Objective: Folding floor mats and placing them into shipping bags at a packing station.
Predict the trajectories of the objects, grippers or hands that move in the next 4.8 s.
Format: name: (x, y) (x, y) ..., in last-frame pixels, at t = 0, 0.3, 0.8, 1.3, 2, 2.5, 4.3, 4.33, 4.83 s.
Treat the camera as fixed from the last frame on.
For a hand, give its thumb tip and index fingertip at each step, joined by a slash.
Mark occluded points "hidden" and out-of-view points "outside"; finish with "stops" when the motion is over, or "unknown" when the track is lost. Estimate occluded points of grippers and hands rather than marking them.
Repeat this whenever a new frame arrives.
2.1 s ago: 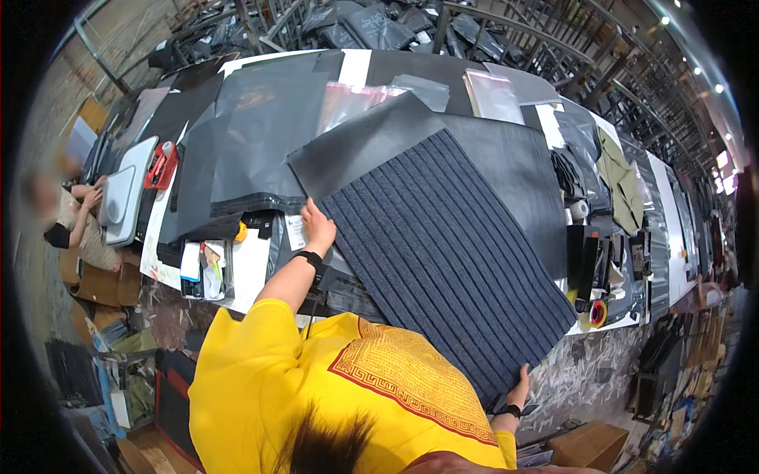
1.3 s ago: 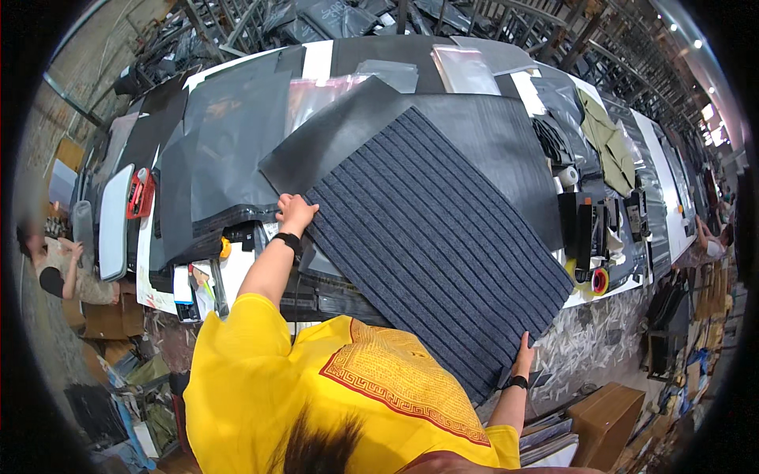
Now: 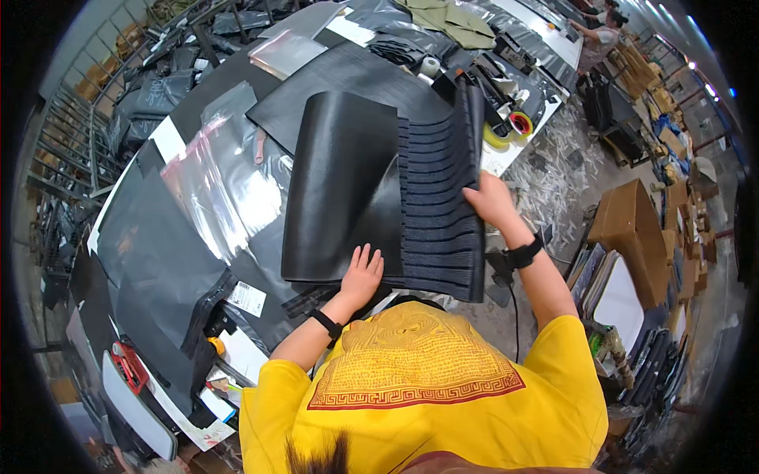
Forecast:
dark ribbed floor mat with black rubber backing: (385, 196) (347, 193) (339, 210) (340, 206) (339, 206) (333, 201) (406, 256) (405, 259) (428, 276)
left hand: (374, 275)/(380, 259) (371, 281)/(374, 262) (364, 275)/(357, 260) (360, 276)/(354, 265) (359, 269)/(352, 258) (352, 269)/(345, 257) (288, 304)/(286, 289) (242, 292)/(238, 281) (193, 303)/(191, 300)
right hand: (467, 189)/(476, 176) (356, 175)/(355, 128) (298, 208)/(287, 187) (328, 189)/(307, 189) (333, 199)/(311, 189) (304, 200)/(290, 179) (445, 244)/(456, 224) (447, 248)/(458, 228) (476, 280)/(479, 268)

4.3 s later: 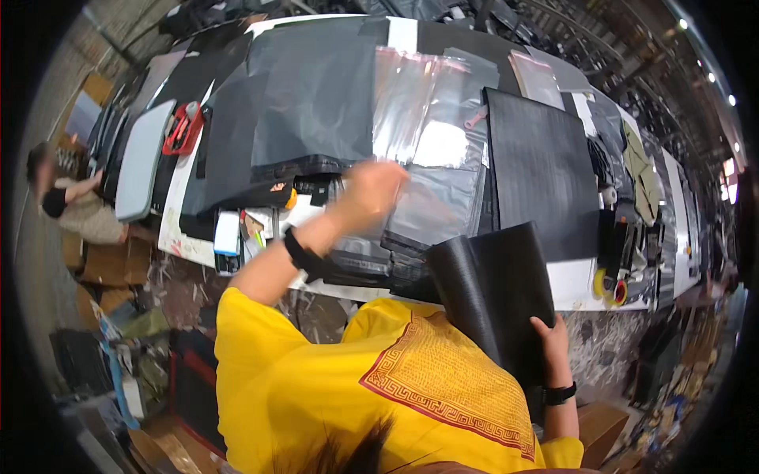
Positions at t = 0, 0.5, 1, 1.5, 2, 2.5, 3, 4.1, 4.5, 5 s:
dark ribbed floor mat with black rubber backing: (498, 296) (497, 322) (502, 321) (474, 311) (439, 318) (427, 324) (467, 331) (479, 328) (476, 323) (472, 334)
gray plastic shipping bag: (314, 95) (320, 93) (405, 110) (468, 177) (473, 182) (488, 187) (484, 201) (491, 199) (501, 202) (481, 184)
left hand: (400, 194)/(404, 184) (300, 152)/(300, 148) (404, 76)/(420, 69) (419, 245)/(436, 237) (434, 241)/(435, 239) (462, 211)/(469, 207) (446, 254)/(447, 257) (442, 273)/(444, 261) (469, 246)/(470, 246) (520, 261)/(521, 257)
right hand: (533, 318)/(546, 313) (527, 355)/(531, 350) (535, 349)/(535, 344) (524, 317)/(527, 313) (487, 313)/(503, 309) (470, 320)/(479, 320) (507, 352)/(519, 363) (515, 348)/(516, 358) (510, 343)/(512, 355) (509, 331)/(519, 344)

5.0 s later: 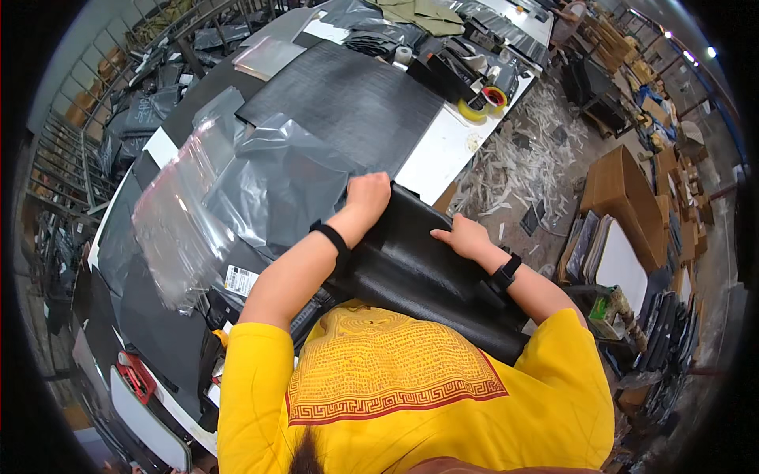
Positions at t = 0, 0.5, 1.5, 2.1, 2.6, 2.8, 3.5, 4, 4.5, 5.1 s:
dark ribbed floor mat with black rubber backing: (415, 267) (430, 261) (390, 154) (360, 216) (356, 215) (359, 214) (395, 234) (395, 240) (408, 248) (406, 245)
gray plastic shipping bag: (285, 184) (313, 176) (348, 58) (339, 127) (333, 130) (338, 128) (375, 150) (374, 150) (383, 158) (386, 157)
left hand: (376, 185)/(374, 182) (349, 226)/(353, 209) (335, 127)/(337, 125) (313, 206)/(315, 199) (312, 211)/(312, 201) (314, 202)/(312, 193) (339, 230)/(336, 226) (347, 232)/(343, 225) (348, 250)/(349, 245) (352, 236)/(355, 237)
right hand: (434, 232)/(458, 228) (444, 231)/(465, 229) (430, 108)/(451, 126) (401, 146)/(407, 127) (395, 139)/(394, 128) (401, 145)/(398, 143) (458, 190)/(446, 179) (451, 199)/(443, 195) (453, 220)/(448, 214) (443, 213)/(437, 212)

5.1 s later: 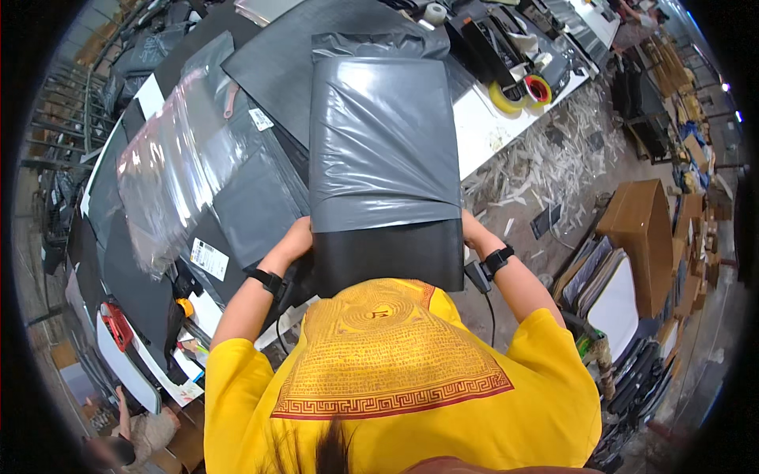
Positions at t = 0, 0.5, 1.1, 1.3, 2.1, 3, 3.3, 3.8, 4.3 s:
dark ribbed floor mat with black rubber backing: (387, 246) (395, 253) (397, 248) (410, 260) (405, 248) (381, 239) (388, 251) (395, 266) hidden
gray plastic shipping bag: (384, 136) (385, 137) (392, 133) (385, 135) (381, 125) (377, 120) (383, 134) (385, 160) (376, 121)
left hand: (324, 227)/(329, 227) (334, 257)/(334, 249) (335, 238)/(341, 214) (412, 223)/(422, 208) (396, 206)/(399, 200) (328, 222)/(335, 222) (334, 247)/(337, 240) (345, 270)/(346, 265) (312, 227)/(315, 231)
right hand: (440, 217)/(434, 212) (444, 244)/(438, 228) (447, 231)/(444, 220) (435, 228)/(452, 217) (439, 203)/(434, 185) (449, 215)/(436, 211) (450, 241)/(448, 237) (437, 264)/(429, 253) (443, 216)/(432, 219)

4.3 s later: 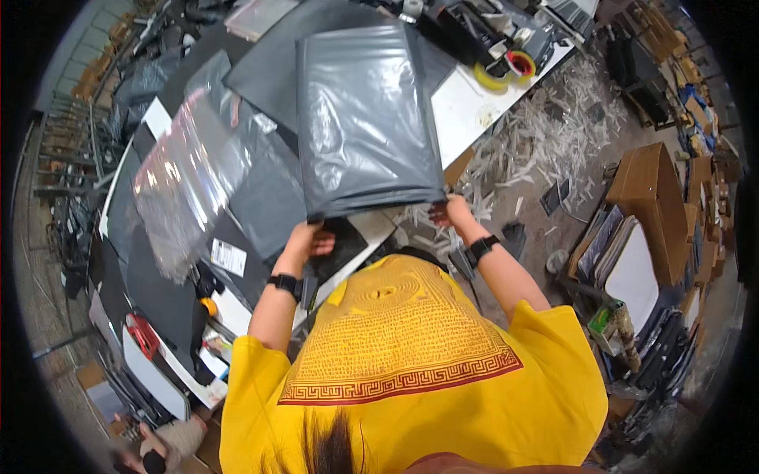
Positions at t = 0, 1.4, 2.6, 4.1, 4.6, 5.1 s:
gray plastic shipping bag: (368, 121) (357, 151) (339, 151) (358, 153) (354, 153) (365, 159)
left hand: (321, 223)/(325, 228) (285, 258)/(280, 255) (252, 299)/(251, 296) (228, 269)/(228, 267) (350, 231)/(359, 230) (393, 263)/(392, 260)
right hand: (442, 200)/(433, 205) (438, 243)/(437, 240) (413, 227)/(390, 206) (386, 221)/(379, 206) (409, 238)/(409, 211) (432, 254)/(433, 251)

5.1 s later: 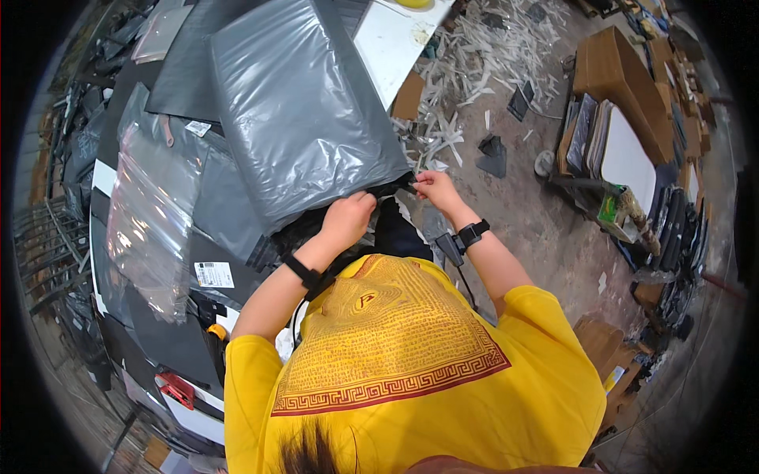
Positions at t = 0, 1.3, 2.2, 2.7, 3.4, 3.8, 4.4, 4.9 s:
gray plastic shipping bag: (308, 113) (305, 122) (315, 124) (309, 126) (309, 130) (302, 119) (304, 107) (305, 109)
translucent adhesive liner strip: hidden (344, 221) (344, 220) (344, 219) (346, 241) (401, 229) stops
left hand: (374, 209)/(372, 205) (348, 233)/(344, 236) (298, 328)/(298, 323) (322, 228)/(323, 222) (320, 272)/(322, 263) (333, 198)/(359, 181) (349, 193)/(376, 175) (296, 220)/(313, 206)
right hand: (413, 186)/(414, 183) (407, 190)/(403, 191) (416, 192)/(412, 192) (372, 194)/(369, 205) (375, 207)/(375, 212) (397, 195)/(392, 197) (413, 175)/(405, 179) (419, 152)/(409, 153)

